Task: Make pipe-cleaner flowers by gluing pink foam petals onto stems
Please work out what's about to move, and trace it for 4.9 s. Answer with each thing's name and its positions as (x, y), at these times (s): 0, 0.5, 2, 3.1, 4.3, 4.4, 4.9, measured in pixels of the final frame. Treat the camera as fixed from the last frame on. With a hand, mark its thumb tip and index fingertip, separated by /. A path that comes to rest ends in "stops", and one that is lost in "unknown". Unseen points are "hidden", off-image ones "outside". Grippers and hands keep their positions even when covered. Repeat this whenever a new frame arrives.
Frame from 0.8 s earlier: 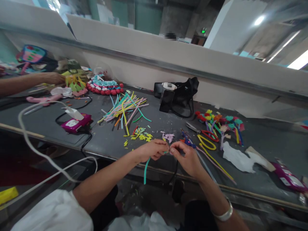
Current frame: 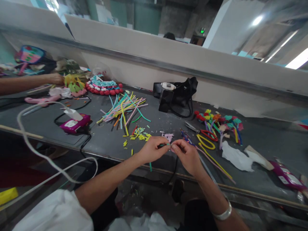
left hand: (171, 147)/(169, 151) (171, 141)/(167, 145) (171, 145)/(169, 147) (170, 144)/(172, 145) (168, 144)/(169, 145) (167, 146)/(169, 147) (172, 152)/(175, 154)

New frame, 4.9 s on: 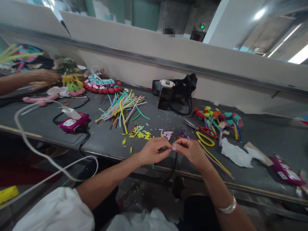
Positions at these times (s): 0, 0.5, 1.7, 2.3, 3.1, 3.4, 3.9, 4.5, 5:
teal pipe cleaner with pink bud: (153, 165) (154, 161) (174, 149) (155, 159) (171, 145) (143, 165) (151, 165) (158, 161) (154, 159)
left hand: (171, 149)/(173, 152) (167, 141)/(168, 143) (172, 150)/(174, 150) (174, 142)/(172, 143) (172, 146)/(175, 146) (173, 147)/(174, 148) (173, 145)/(173, 147) (173, 146)/(170, 147) (173, 144)/(172, 145)
right hand: (172, 145)/(173, 149) (169, 144)/(168, 148) (175, 149)/(179, 153) (180, 138)/(178, 143) (175, 141)/(177, 147) (174, 142)/(176, 148) (174, 142)/(175, 147) (174, 145)/(173, 147) (175, 144)/(173, 143)

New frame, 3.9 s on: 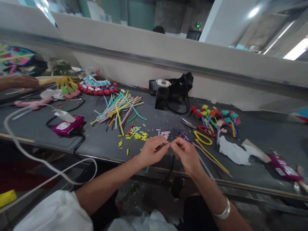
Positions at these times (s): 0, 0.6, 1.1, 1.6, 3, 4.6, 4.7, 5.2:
teal pipe cleaner with pink bud: (148, 167) (154, 163) (150, 160) (152, 161) (158, 161) (142, 140) (143, 140) (146, 140)
left hand: (169, 145)/(169, 148) (169, 146)/(167, 148) (169, 144)/(169, 146) (171, 145)/(170, 147) (170, 142)/(169, 144) (156, 157)/(156, 159) (156, 157)/(155, 159) unknown
right hand: (171, 143)/(172, 148) (171, 145)/(170, 148) (171, 145)/(169, 144) (173, 145)/(171, 145) (172, 143)/(169, 140) (168, 145)/(164, 146) (167, 145)/(164, 146) (161, 145)/(158, 144)

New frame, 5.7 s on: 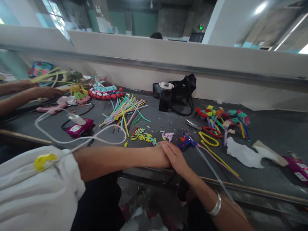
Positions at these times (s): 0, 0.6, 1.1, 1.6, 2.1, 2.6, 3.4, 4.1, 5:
teal pipe cleaner with pink bud: (154, 142) (150, 154) (150, 160) (151, 164) (152, 163) (153, 162) (147, 164) (148, 169) (154, 158)
left hand: (174, 146)/(181, 142) (162, 136)/(162, 139) (163, 141)/(164, 142) (166, 144)/(164, 148) (167, 144)/(164, 148) (165, 143)/(163, 148) (165, 147)/(163, 151) (164, 149)/(165, 153) (162, 151)/(164, 155)
right hand: (162, 145)/(156, 147) (172, 137)/(169, 133) (166, 142)/(165, 138) (167, 146)/(166, 144) (166, 146)/(166, 146) (165, 145)/(164, 144) (165, 149)/(163, 147) (167, 148)/(166, 149) (167, 151)/(165, 151)

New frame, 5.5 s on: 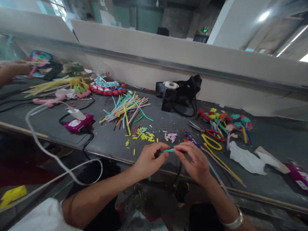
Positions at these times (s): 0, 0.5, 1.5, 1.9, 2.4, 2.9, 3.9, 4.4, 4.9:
teal pipe cleaner with pink bud: (161, 153) (171, 156) (155, 186) (143, 170) (147, 161) (147, 164) (168, 163) (184, 161) (209, 162)
pink pipe cleaner with pink bud: (223, 167) (223, 167) (223, 167) (223, 167) (223, 167) (223, 167) (218, 162) (193, 143) (183, 147)
left hand: (169, 152)/(170, 153) (173, 157)/(172, 163) (171, 160)/(171, 165) (163, 149)/(161, 157) (158, 139)/(158, 143) (161, 141)/(163, 144) (178, 141)/(175, 145) (175, 142)/(176, 142) (177, 145)/(178, 143)
right hand: (177, 152)/(174, 150) (178, 155)/(175, 156) (170, 165)/(169, 168) (195, 142)/(197, 140) (193, 142)/(198, 140) (189, 142)/(190, 140) (211, 143)/(210, 145) (184, 146)/(189, 155) (205, 143)/(198, 146)

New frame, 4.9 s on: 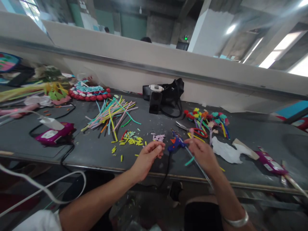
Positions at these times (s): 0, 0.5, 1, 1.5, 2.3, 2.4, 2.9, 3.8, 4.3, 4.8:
teal pipe cleaner with pink bud: (193, 159) (198, 145) stops
pink pipe cleaner with pink bud: (165, 148) (153, 155) (124, 169) (120, 172) (126, 167) (126, 166) (130, 155) (131, 155) (131, 157) (131, 158)
blue hot glue gun: (178, 144) (178, 144) (180, 145) (179, 144) (193, 141) (194, 142) (185, 148) (181, 155) stops
left hand: (162, 147)/(164, 145) (152, 143)/(154, 145) (145, 145)/(145, 149) (146, 147)/(145, 151) (149, 148)/(150, 151) (149, 147)/(150, 151) (152, 144)/(151, 148) (153, 145)/(152, 149) (154, 147)/(153, 151) (154, 147)/(153, 152)
right hand: (189, 142)/(184, 145) (157, 160)/(158, 170) (187, 145)/(187, 145) (175, 147)/(180, 153) (191, 141)/(188, 140) (192, 141)/(188, 141) (178, 152)/(175, 154) (176, 161)/(176, 166) (176, 162)/(177, 168) (176, 162)/(178, 168)

